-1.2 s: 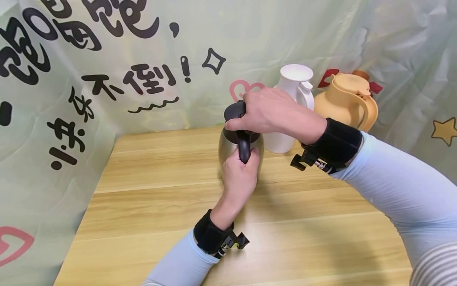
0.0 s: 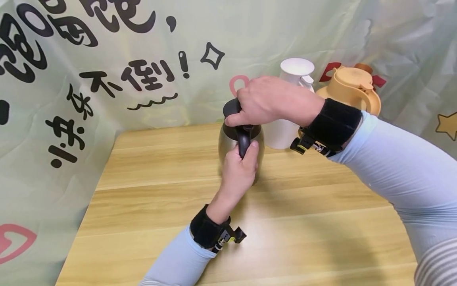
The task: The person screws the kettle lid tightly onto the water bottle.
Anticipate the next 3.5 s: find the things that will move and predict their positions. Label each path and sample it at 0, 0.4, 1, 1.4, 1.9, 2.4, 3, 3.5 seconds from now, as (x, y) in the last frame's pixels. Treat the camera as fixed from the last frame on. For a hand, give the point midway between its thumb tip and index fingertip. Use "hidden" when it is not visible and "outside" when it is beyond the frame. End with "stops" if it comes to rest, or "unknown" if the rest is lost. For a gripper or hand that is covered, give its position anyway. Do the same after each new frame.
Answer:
stainless steel thermos kettle with black handle: (241, 148) (241, 148) (240, 144) (236, 142) (233, 141) (230, 138) (228, 134) hidden
black kettle lid: (239, 110) (238, 110) (237, 108) (233, 106) (229, 102) (227, 99) (226, 94) hidden
left hand: (260, 151) (260, 151) (260, 150) (251, 146) (247, 143) (243, 138) (240, 132) unknown
right hand: (243, 116) (243, 115) (239, 113) (235, 104) (238, 95) (246, 98) (250, 123) unknown

